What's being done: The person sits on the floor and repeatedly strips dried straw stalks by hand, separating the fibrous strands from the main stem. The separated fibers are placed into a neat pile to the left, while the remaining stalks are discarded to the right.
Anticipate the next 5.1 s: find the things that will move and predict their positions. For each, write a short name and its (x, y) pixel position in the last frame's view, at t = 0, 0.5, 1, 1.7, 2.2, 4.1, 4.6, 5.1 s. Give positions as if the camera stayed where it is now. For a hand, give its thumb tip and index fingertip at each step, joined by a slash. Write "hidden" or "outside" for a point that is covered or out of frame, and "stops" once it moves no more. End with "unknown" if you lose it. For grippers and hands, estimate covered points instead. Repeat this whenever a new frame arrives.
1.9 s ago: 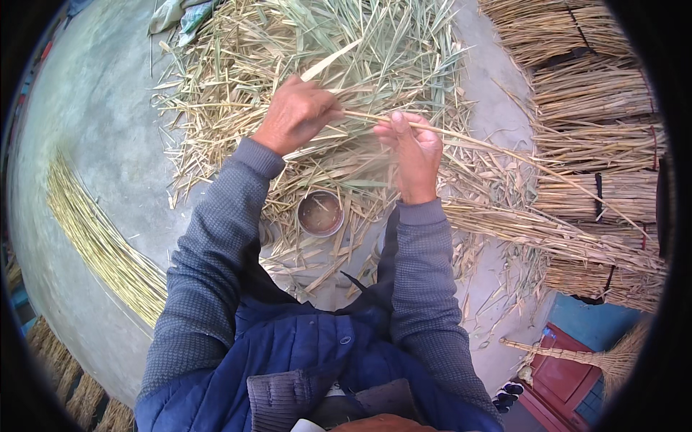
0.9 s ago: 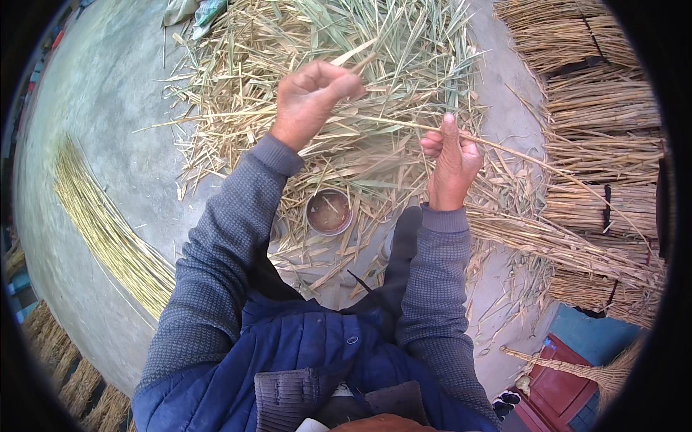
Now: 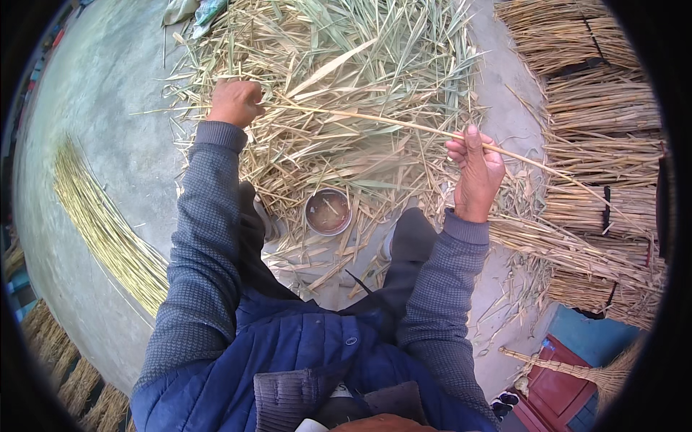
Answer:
long dried straw stalk: (396, 122) (392, 122) (392, 123) (381, 114) (390, 123) (384, 114) (383, 119) (383, 107)
left hand: (274, 109)/(269, 98) (369, 126)/(363, 118) (355, 109)/(352, 101) (333, 114)/(328, 103) (303, 82)/(298, 87) (347, 119)/(343, 111) (314, 92)/(304, 83) (293, 112)/(284, 104)
right hand: (471, 127)/(464, 131) (424, 120)/(423, 120) (422, 117)/(417, 122) (439, 115)/(433, 122) (440, 121)/(438, 126) (435, 114)/(431, 116) (444, 120)/(440, 121) (462, 119)/(455, 117)

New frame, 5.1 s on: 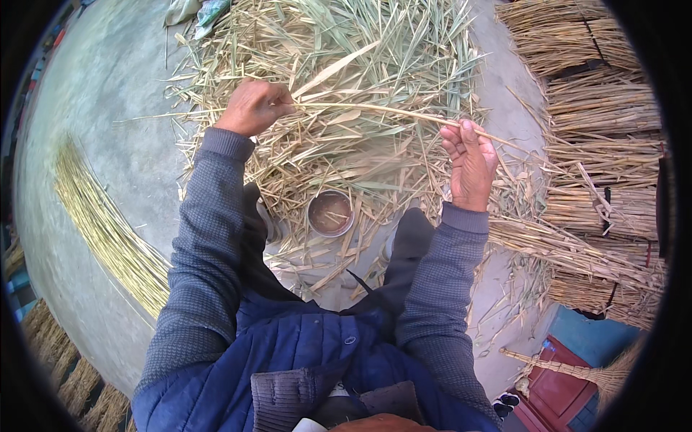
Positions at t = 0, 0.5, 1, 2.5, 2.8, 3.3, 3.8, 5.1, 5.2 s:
left hand: (297, 113)/(289, 105) (379, 118)/(373, 110) (328, 102)/(318, 84) (374, 123)/(367, 117) (371, 113)/(366, 110) (325, 96)/(317, 83) (331, 92)/(327, 94) (374, 112)/(370, 113) (350, 86)/(346, 87)
right hand: (465, 122)/(458, 120) (418, 116)/(412, 123) (436, 116)/(430, 121) (414, 118)/(408, 117) (415, 117)/(407, 122) (430, 116)/(421, 120) (429, 118)/(424, 119) (417, 121)/(417, 118) (422, 123)/(422, 121)

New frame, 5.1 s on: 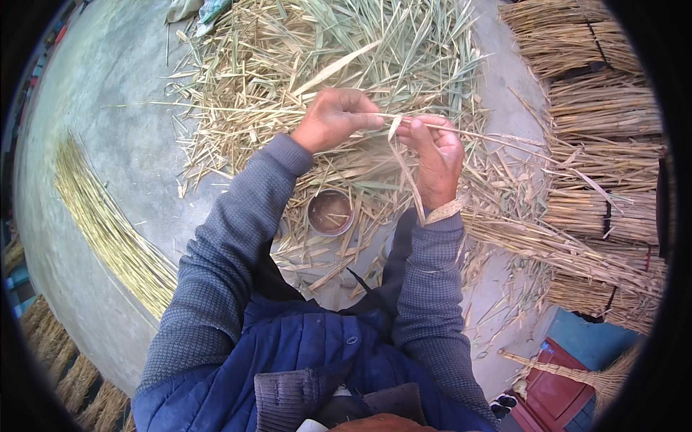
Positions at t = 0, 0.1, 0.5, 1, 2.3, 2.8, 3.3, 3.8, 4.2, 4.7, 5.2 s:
long dried straw stalk: (385, 116) (387, 120) (380, 123) (386, 103) (379, 114) (379, 109) (382, 113) (378, 113) (376, 113) (372, 107) (368, 111)
left hand: (375, 111)/(371, 112) (351, 85)/(347, 86) (285, 67)/(272, 60) (362, 104)/(354, 100) (307, 63)/(293, 54) (347, 107)/(336, 98) (365, 81)/(359, 77) (366, 115)/(359, 106) (362, 117)/(352, 112) (343, 108)/(335, 105) (342, 114)/(334, 109)
right hand: (418, 121)/(418, 118) (423, 123)/(423, 121) (438, 127)/(438, 124) (437, 123)/(439, 112) (444, 126)/(446, 124) (452, 123)/(447, 120) (439, 123)/(436, 123) (447, 122)/(444, 119) (456, 119)/(450, 120) (493, 130)/(483, 137) (460, 128)/(459, 122)

